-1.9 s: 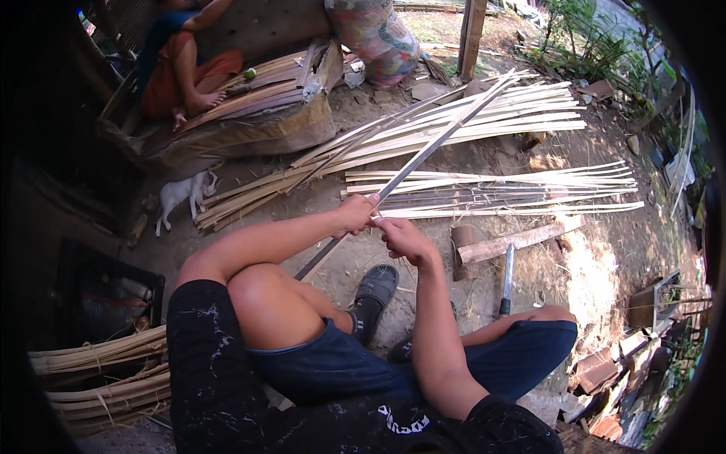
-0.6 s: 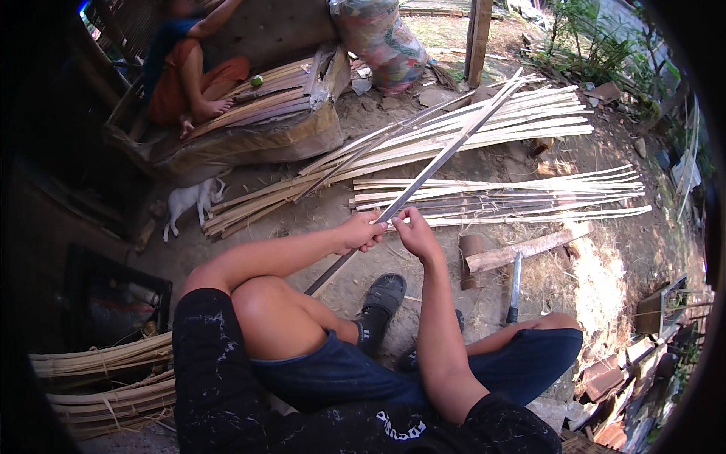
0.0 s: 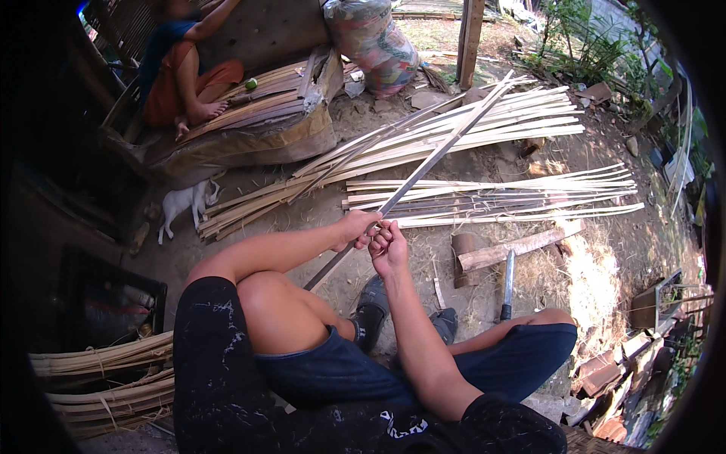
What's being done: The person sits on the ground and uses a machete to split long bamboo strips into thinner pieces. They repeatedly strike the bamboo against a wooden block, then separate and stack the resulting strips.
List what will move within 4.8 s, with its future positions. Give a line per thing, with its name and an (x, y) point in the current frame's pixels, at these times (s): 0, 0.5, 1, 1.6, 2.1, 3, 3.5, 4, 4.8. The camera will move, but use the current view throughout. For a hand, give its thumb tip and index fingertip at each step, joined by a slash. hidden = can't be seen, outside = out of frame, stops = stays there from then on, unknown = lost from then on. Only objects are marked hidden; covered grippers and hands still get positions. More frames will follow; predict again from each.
long dark-faced bamboo strip bundle: (415, 177) (410, 175) (428, 163) (423, 160) (426, 160) (416, 160) (421, 160) (426, 162) (417, 177)
left hand: (380, 219)/(383, 227) (376, 215)/(373, 228) (377, 213)/(374, 226) (373, 213)/(370, 226) (372, 215)/(369, 227) (373, 210)/(369, 221) (377, 220)/(377, 216) (380, 222)/(381, 220) (393, 211)/(389, 202)
right hand: (396, 220)/(384, 222) (379, 233)/(388, 229) (388, 222)/(390, 227) (376, 225)/(371, 231) (376, 223)/(377, 229) (376, 219)/(369, 227) (389, 211)/(392, 214) (387, 212)/(385, 210) (367, 233)/(365, 236)

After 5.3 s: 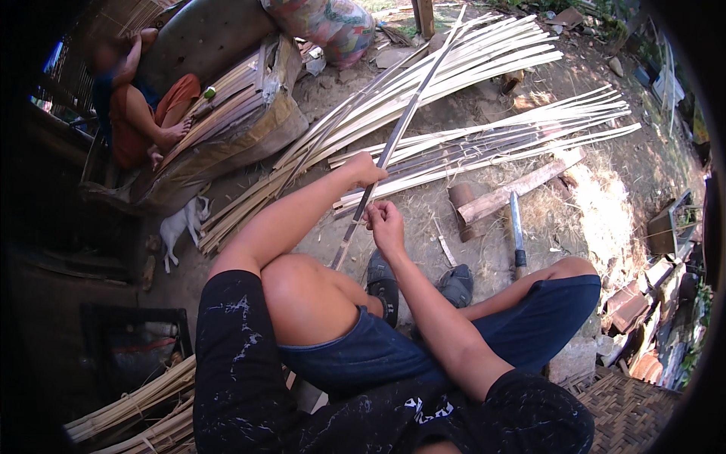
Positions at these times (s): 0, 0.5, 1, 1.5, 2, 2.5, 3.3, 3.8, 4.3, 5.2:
long dark-faced bamboo strip bundle: (395, 138) (395, 138) (394, 136) (394, 132) (398, 137) (381, 146) (362, 130) (331, 93) (326, 121) (348, 106)
left hand: (384, 177)/(372, 179) (381, 175)/(369, 180) (381, 176)/(368, 181) (379, 173)/(366, 172) (377, 169)/(375, 174) (344, 195)/(345, 205) (322, 192)/(334, 206) (278, 190)/(298, 199) (316, 122)/(304, 124) (357, 115)/(352, 103)
right hand: (369, 206)/(369, 208) (366, 207)/(362, 214) (367, 211)/(366, 213) (362, 212)/(364, 209) (362, 203)/(357, 195) (349, 202)/(345, 194) (330, 184)/(332, 181) (338, 70)/(338, 75) (487, 189)/(484, 166) (520, 272)/(529, 269)

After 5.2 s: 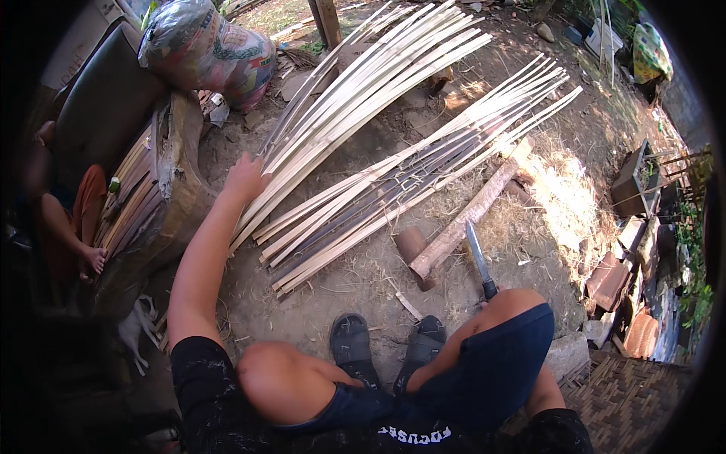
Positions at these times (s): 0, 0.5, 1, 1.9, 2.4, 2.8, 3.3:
machete: (480, 261) (481, 260) (480, 260) (479, 262) (504, 268) (480, 269) (508, 264)
long pale bamboo strip: hidden hidden (436, 144) (445, 173) (479, 222) (479, 226) (475, 218)
left hand: (268, 178)/(260, 163) (341, 261)/(336, 247) (327, 204)/(314, 209) (357, 235)/(346, 249) (355, 304)/(347, 317) (352, 300)/(346, 318) (347, 301)/(342, 319)
right hand: (491, 298)/(500, 290) (482, 294)/(493, 288) (483, 293)/(491, 288) (481, 292)/(495, 281) (498, 296)/(509, 282) (471, 300)/(477, 285) (505, 286)/(512, 277)

